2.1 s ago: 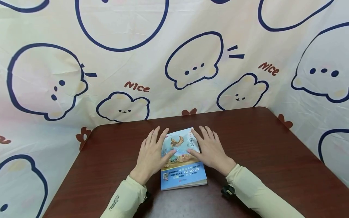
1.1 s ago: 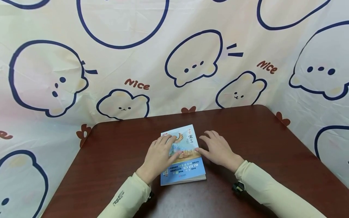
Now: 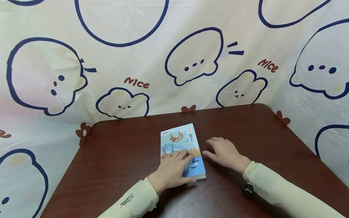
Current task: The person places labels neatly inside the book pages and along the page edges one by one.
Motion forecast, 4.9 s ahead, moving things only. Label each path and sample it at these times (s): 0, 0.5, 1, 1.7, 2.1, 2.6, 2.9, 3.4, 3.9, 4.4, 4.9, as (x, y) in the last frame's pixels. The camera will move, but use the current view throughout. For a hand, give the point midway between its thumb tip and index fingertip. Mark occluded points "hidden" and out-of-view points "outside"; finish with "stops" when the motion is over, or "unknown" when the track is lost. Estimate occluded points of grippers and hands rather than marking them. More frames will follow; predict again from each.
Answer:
blue illustrated paperback book: (182, 153) (181, 153) (181, 154) (182, 154) (181, 154) (182, 154) (180, 154) (178, 154) (172, 153) (166, 154) (166, 155)
left hand: (192, 167) (191, 171) (190, 172) (190, 161) (184, 164) (172, 160) (163, 155) (158, 149) (153, 152) (147, 164) (154, 161)
right hand: (202, 148) (203, 152) (203, 153) (201, 155) (196, 161) stops

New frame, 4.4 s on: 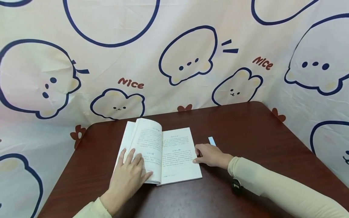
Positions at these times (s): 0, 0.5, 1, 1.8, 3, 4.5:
left hand: (143, 165) (150, 162) (157, 159) (160, 154) (162, 160) (164, 161)

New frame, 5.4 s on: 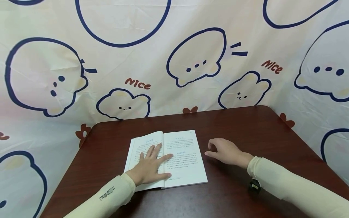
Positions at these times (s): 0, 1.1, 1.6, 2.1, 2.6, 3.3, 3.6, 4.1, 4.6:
right hand: (204, 153) (213, 148) (214, 147) (215, 149) (214, 149) (213, 148) (213, 146) stops

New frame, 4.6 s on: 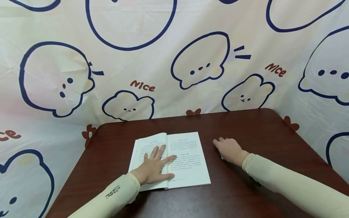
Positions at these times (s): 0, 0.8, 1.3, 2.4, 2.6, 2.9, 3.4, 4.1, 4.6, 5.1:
light blue sticky label pad: (222, 157) (223, 154) (222, 151) (224, 151) (224, 151) (225, 151) stops

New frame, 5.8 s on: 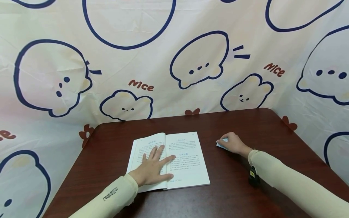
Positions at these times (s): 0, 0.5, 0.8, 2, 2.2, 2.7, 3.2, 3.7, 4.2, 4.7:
single light blue sticky label: (223, 140) (221, 141) (221, 141) (223, 138) (224, 137) (226, 134) (226, 135) (221, 135) (219, 137) (219, 137)
right hand: (214, 142) (213, 145) (214, 144) (214, 140) (215, 138) (218, 134) (217, 136) (218, 132) (216, 137) (217, 136)

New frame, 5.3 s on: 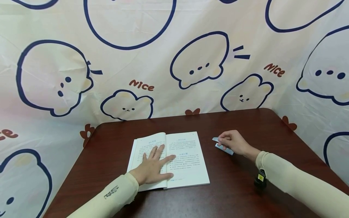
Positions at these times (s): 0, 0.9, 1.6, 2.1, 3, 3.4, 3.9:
single light blue sticky label: (217, 140) (214, 142) (211, 142) (207, 141) (201, 141) stops
right hand: (215, 140) (209, 144) (206, 144) (202, 144) (195, 144) (194, 144) (192, 145)

